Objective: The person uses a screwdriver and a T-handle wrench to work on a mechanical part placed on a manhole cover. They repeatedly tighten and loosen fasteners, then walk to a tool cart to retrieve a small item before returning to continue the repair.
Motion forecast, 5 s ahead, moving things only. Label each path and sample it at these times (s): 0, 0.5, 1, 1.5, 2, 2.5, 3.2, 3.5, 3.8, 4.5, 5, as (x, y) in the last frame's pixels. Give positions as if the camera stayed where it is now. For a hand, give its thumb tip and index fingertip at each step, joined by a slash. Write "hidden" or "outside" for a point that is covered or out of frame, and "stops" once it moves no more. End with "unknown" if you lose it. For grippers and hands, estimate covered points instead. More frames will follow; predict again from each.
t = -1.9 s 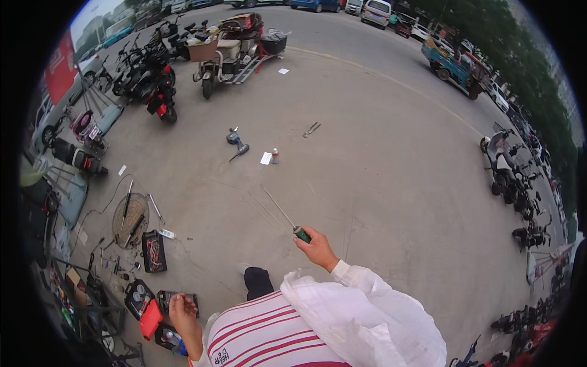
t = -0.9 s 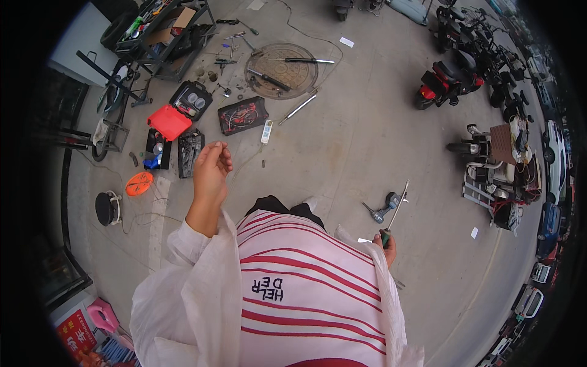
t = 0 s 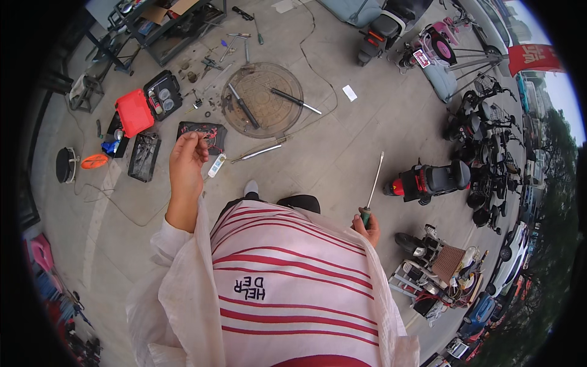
long green-handled screwdriver: (372, 193) (397, 107) (350, 38) (302, 12) (280, 25) (271, 66) (260, 111) (264, 121) (273, 115) (277, 106) (270, 104)
left hand: (193, 136)/(199, 135) (275, 85)/(279, 86) (269, 84)/(272, 83) (283, 74)/(283, 74) (320, 58)/(320, 57) (279, 70)/(281, 72) (266, 113)/(266, 115) (271, 120)/(273, 121) (279, 115)/(280, 116) (280, 111)/(277, 112) (269, 110)/(268, 109)
right hand: (356, 216)/(359, 211) (397, 127)/(396, 125) (364, 51)/(362, 49) (318, 15)/(315, 15) (294, 22)/(292, 24) (280, 57)/(282, 62) (264, 84)/(266, 82) (276, 97)/(282, 91) (280, 98)/(285, 92) (273, 87)/(276, 85) (276, 79)/(278, 79)

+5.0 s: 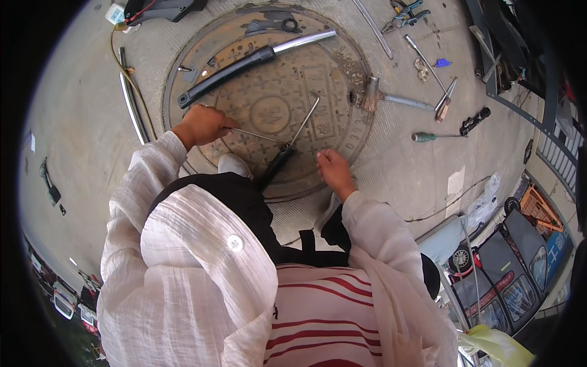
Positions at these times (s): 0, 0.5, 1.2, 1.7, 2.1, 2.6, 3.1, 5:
long green-handled screwdriver: (248, 133) (237, 128) (239, 127) (245, 139) (248, 134) (251, 138) (251, 146) (245, 139)
left hand: (228, 133)/(235, 127) (219, 136)/(225, 126) (221, 137)/(227, 127) (226, 138)/(232, 133) (231, 132)/(237, 129) (232, 137)/(238, 133) (234, 150)/(231, 139) (219, 139)/(224, 129)
right hand: (318, 154)/(318, 157) (305, 119)/(309, 125) (302, 121)/(302, 128) (301, 121)/(302, 128) (303, 122)/(304, 130) (302, 123)/(305, 131) (301, 123)/(303, 129) (302, 123)/(301, 127)

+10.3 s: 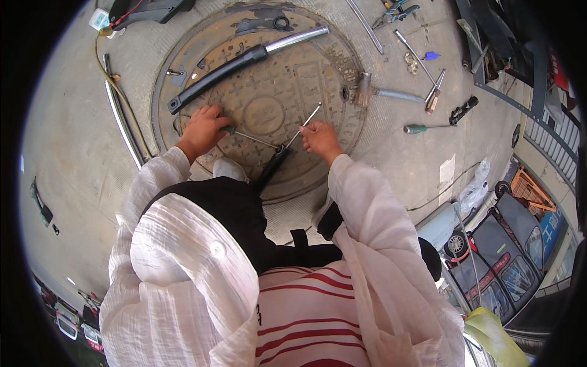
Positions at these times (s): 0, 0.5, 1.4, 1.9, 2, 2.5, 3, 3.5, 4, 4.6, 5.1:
T-handle socket wrench: (418, 59) (418, 59) (418, 59) (411, 56) (411, 56) (419, 46) (427, 100) (351, 97) (329, 104) (353, 121) (364, 124)
left hand: (224, 135)/(231, 123) (222, 135)/(230, 123) (216, 138)/(224, 123) (207, 134)/(213, 122) (205, 135)/(213, 123) (212, 139)/(218, 127) (220, 135)/(225, 126) (224, 133)/(227, 124) (225, 133)/(228, 124) (236, 143)/(234, 122) (237, 142)/(258, 120)
right hand: (302, 128)/(305, 134) (392, 121)/(394, 121) (408, 101)/(411, 98) (424, 78)/(423, 75) (425, 76)/(424, 74) (433, 72)/(433, 69) (447, 115)/(434, 105) (377, 102)/(379, 104) (349, 105)/(351, 107) (363, 132)/(364, 132) (362, 134)/(366, 131)

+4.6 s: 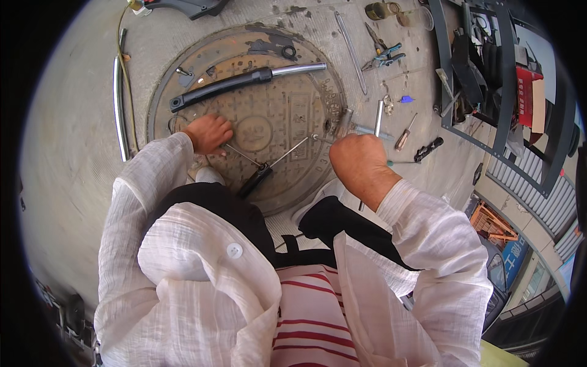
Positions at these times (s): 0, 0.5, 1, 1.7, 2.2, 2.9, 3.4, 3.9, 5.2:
T-handle socket wrench: (347, 147) (350, 153) (356, 162) (353, 165) (352, 166) (354, 168) (354, 169) (355, 171) (343, 179)
left hand: (222, 155)/(224, 134) (223, 154)/(247, 137) stops
right hand: (346, 159)/(346, 159) (344, 162)/(347, 159) (351, 174)/(353, 174) (353, 180)/(361, 185) (356, 183)/(363, 189) (356, 184)/(363, 191) (354, 185)/(363, 192) (354, 187)/(362, 195) (341, 194)/(350, 201)

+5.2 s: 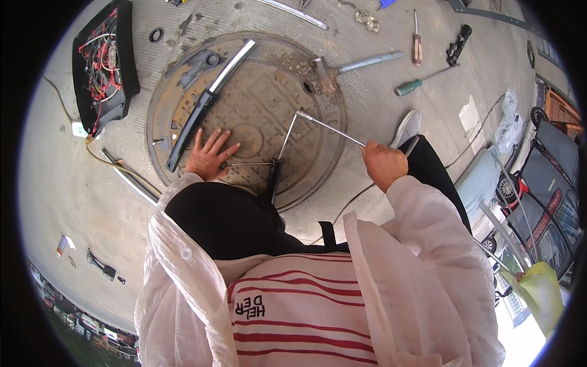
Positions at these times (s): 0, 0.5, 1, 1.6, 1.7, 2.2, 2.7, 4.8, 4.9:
T-handle socket wrench: (350, 139) (349, 137) (347, 137) (343, 137) (341, 136) (345, 137) (350, 135) (368, 133) (363, 135)
right hand: (362, 151)/(376, 155) (362, 148)/(378, 154) (362, 148)/(376, 153) (353, 144)/(366, 145) (352, 143)/(364, 144) (363, 152)/(374, 156) (371, 152)/(377, 152) (379, 157)/(386, 160) (369, 159)/(375, 163)

